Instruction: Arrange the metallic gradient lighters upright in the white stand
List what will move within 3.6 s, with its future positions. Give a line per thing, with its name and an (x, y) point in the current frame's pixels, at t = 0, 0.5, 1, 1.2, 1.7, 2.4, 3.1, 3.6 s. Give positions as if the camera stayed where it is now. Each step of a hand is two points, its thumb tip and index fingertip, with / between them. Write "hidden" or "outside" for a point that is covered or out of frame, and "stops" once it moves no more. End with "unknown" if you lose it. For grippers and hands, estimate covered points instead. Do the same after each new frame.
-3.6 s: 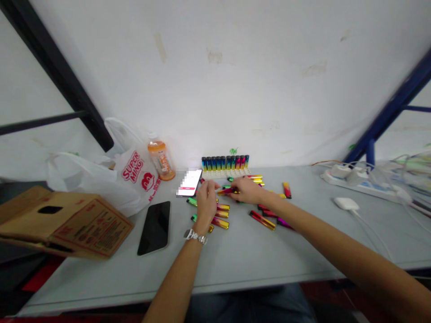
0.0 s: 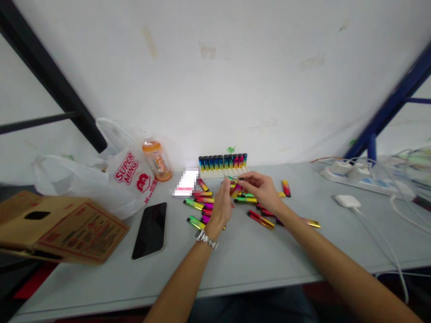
magenta-gold gradient lighter: (235, 189) (246, 161) stops
magenta-gold gradient lighter: hidden hidden hidden hidden hidden (247, 186) (230, 194) (226, 192)
right hand: (240, 182)/(240, 179) (248, 158)/(248, 156) (247, 157)/(245, 157) (247, 156)/(245, 157) (248, 164)/(245, 153) (246, 192)/(245, 188) (228, 196)/(233, 195) (235, 188)/(240, 200)

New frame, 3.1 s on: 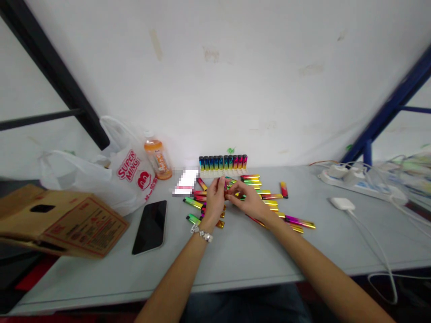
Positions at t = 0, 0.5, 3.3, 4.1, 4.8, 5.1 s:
magenta-gold gradient lighter: (230, 192) (225, 190) (200, 168) stops
magenta-gold gradient lighter: hidden hidden hidden (216, 198) (220, 187) (227, 180)
left hand: (223, 176)/(229, 183) (234, 184)/(229, 196) (177, 183)/(200, 191) (180, 181)/(201, 190) (202, 179)/(208, 181) (231, 172)/(235, 178)
right hand: (227, 195)/(232, 194) (234, 188)/(239, 199) (199, 163)/(197, 162) (213, 194)/(212, 192) (221, 193)/(225, 194) (229, 188)/(230, 189)

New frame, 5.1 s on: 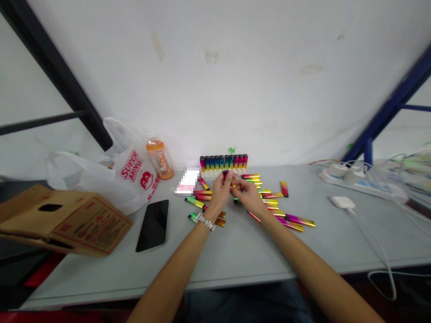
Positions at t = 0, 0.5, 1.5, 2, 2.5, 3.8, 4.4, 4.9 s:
magenta-gold gradient lighter: (228, 179) (231, 189) (232, 191) (230, 188) (222, 180) (207, 166) stops
left hand: (232, 171)/(236, 177) (226, 176)/(234, 195) (229, 178)/(233, 196) (226, 177)/(231, 194) unknown
right hand: (230, 187)/(230, 188) (240, 185)/(241, 194) (238, 187)/(240, 198) (236, 187)/(237, 194) (222, 174)/(223, 172) (206, 162)/(205, 161) (245, 185)/(242, 184) (242, 188)/(241, 186)

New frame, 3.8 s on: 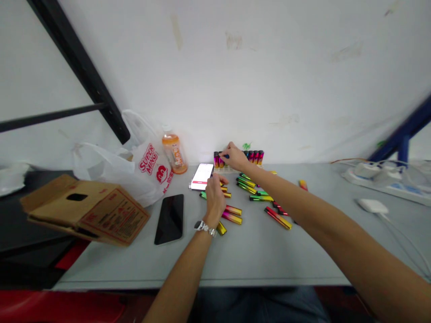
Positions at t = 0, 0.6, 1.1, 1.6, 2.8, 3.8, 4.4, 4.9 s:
magenta-gold gradient lighter: hidden (269, 185) (261, 181) (247, 183) (245, 186) (240, 180) (226, 161) (226, 162)
left hand: (213, 174)/(227, 184) (241, 179)/(248, 190) (254, 175)/(254, 180) (239, 171)/(246, 192) unknown
right hand: (222, 157)/(219, 156) (264, 183)/(260, 181) (261, 185)/(259, 183) (252, 181)/(248, 176) (255, 185)/(255, 193) (241, 171)/(240, 168) (225, 156)/(224, 156) (226, 156)/(225, 157)

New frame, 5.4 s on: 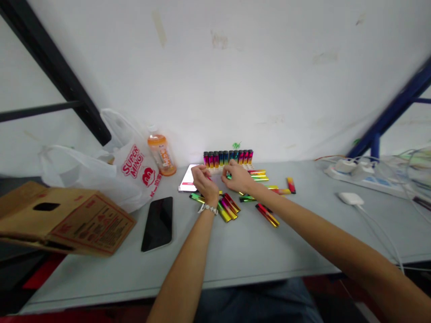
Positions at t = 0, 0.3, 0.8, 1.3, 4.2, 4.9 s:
magenta-gold gradient lighter: (228, 209) (228, 210) (233, 193) (235, 187) (222, 161) (222, 161)
right hand: (223, 176)/(223, 175) (224, 204)/(229, 201) (228, 188)/(232, 190) (239, 184)/(235, 180) (221, 157)/(220, 157) (224, 163)/(222, 153)

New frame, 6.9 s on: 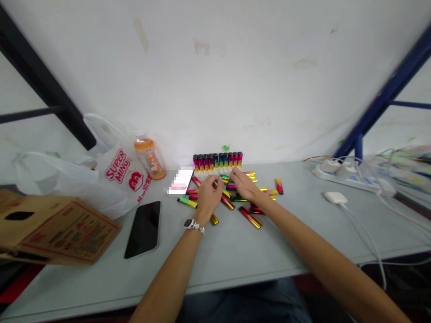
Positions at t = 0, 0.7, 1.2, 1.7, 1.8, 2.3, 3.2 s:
magenta-gold gradient lighter: (235, 179) (236, 184) (239, 186) (242, 182) (243, 183) (240, 182) (220, 163)
right hand: (230, 175)/(232, 180) (227, 181)/(233, 190) (232, 184)/(233, 193) (236, 179)/(238, 190) (236, 179)/(239, 190) (234, 180)/(235, 185) (220, 160)/(219, 159)

